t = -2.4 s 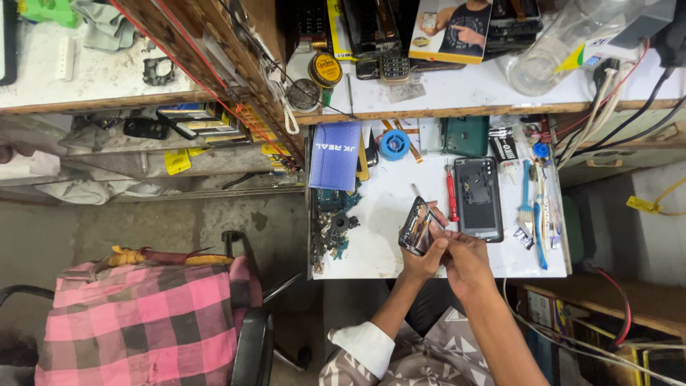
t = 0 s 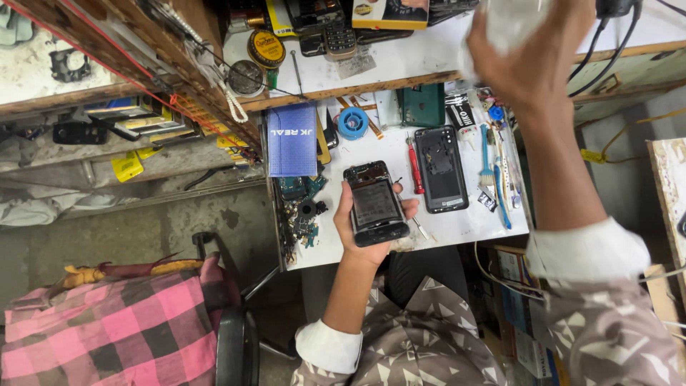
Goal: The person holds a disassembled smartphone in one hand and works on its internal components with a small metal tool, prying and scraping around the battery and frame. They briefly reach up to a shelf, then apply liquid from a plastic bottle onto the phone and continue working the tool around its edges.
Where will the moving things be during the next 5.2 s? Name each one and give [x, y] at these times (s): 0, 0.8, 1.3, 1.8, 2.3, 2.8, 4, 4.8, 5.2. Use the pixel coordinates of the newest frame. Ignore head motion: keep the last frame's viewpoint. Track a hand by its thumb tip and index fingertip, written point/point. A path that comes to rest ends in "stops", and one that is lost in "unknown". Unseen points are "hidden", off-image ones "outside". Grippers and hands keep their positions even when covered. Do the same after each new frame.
disassembled smartphone with exposed battery: [375, 204] [385, 209] [389, 209] [389, 207] [381, 203] [373, 203] [355, 196] [360, 200] [360, 201]
clear plastic bottle: [509, 27] [438, 234] [439, 234] [438, 233] [559, 38] hidden [474, 48] stops
left hand: [340, 184]/[383, 176] [359, 175]/[400, 180] [361, 176]/[401, 182] [359, 175]/[397, 182] [353, 176]/[382, 178] [346, 182]/[379, 169] [320, 189]/[360, 172] [330, 186]/[374, 179] [333, 184]/[378, 182]
right hand: [488, 23]/outside [432, 248]/[418, 228] [431, 251]/[423, 229] [433, 249]/[420, 225] [534, 49]/[657, 2] unknown

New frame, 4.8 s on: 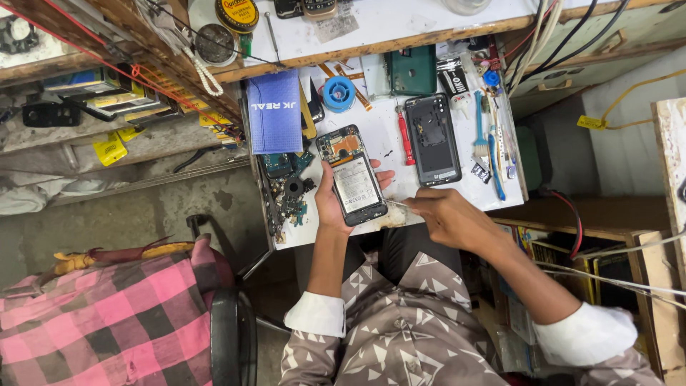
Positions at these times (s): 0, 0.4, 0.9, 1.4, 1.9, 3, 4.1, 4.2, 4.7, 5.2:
disassembled smartphone with exposed battery: [352, 176] [352, 177] [354, 177] [357, 178] [357, 170] [355, 168] [365, 169] [366, 169] [369, 169] [372, 165]
thin metal pry tool: [401, 204] [397, 196] [396, 194] [400, 196] [396, 187] [395, 185] [415, 188] [412, 198] [391, 199] [395, 189]
left hand: [320, 163]/[365, 154] [324, 160]/[370, 157] [328, 158]/[371, 157] [327, 159]/[369, 156] [330, 146]/[367, 146] [328, 144]/[364, 143] [337, 144]/[374, 145] [337, 145]/[373, 145] [341, 146]/[378, 145] [342, 140]/[377, 142]
right hand: [429, 217]/[406, 200] [430, 207]/[414, 195] [425, 203]/[409, 192] [428, 209]/[416, 197] [431, 198]/[407, 184] [431, 194]/[407, 183] [445, 198]/[427, 193] [446, 205]/[428, 197] [420, 224]/[414, 207] [428, 203]/[415, 198]

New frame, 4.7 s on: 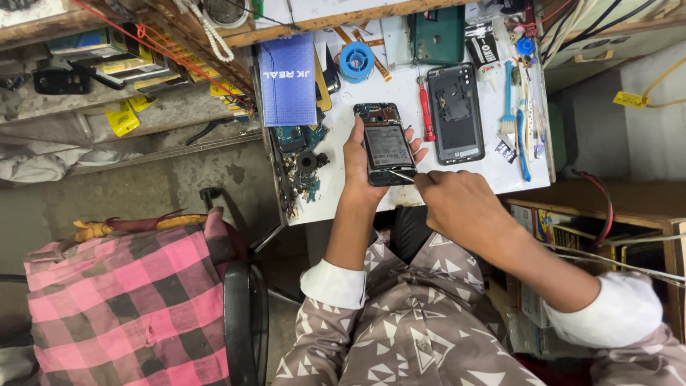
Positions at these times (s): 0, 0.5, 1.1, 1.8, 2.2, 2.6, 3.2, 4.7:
thin metal pry tool: [407, 177] [412, 166] [396, 189] [418, 177] [413, 176] [414, 178] [421, 179] [414, 183]
left hand: [356, 120]/[395, 120] [357, 114]/[394, 117] [358, 113]/[399, 117] [358, 116]/[397, 117] [359, 119]/[400, 120] [360, 119]/[401, 121] [361, 121]/[403, 124] [362, 128]/[400, 133]
right hand: [436, 203]/[430, 186] [446, 182]/[432, 176] [436, 194]/[426, 193] [449, 196]/[440, 187] [436, 184]/[433, 183] [442, 188]/[435, 185] [447, 191]/[433, 185] [442, 196]/[436, 185]

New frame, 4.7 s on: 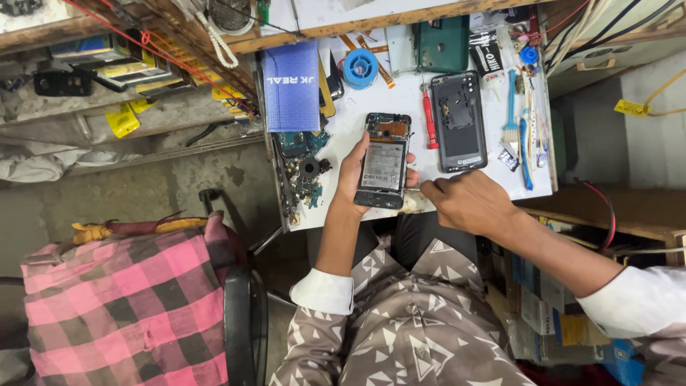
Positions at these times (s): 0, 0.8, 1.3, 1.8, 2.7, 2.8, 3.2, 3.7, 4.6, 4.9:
disassembled smartphone with exposed battery: [383, 161] [387, 160] [387, 160] [389, 152] [386, 141] stops
thin metal pry tool: [416, 189] [417, 189] [420, 189] [420, 185] [434, 171] [432, 170] [434, 170] [437, 175] [420, 189] [421, 190]
left hand: [364, 133]/[401, 138] [369, 133]/[403, 140] [368, 134]/[402, 138] [363, 126]/[401, 130] [356, 116]/[391, 116] [357, 117]/[391, 116] [355, 116]/[390, 116] [354, 118]/[391, 115] [359, 128]/[397, 123] [359, 129]/[397, 126]
right hand: [444, 203]/[438, 192] [448, 208]/[430, 179] [450, 213]/[432, 179] [436, 201]/[441, 201] [453, 184]/[429, 174] [449, 182]/[430, 170] [446, 176]/[439, 165] [435, 174]/[437, 162] [421, 195]/[426, 189] [422, 195]/[429, 191]

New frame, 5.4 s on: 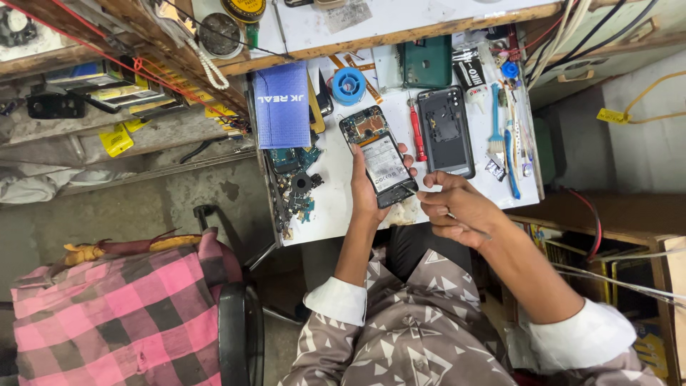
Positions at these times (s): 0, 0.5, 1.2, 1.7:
thin metal pry tool: [439, 210] [436, 216] [427, 224] [420, 196]
right hand: [422, 196]/[427, 187] [424, 206]/[430, 201] [420, 208]/[419, 192] [426, 206]/[412, 204]

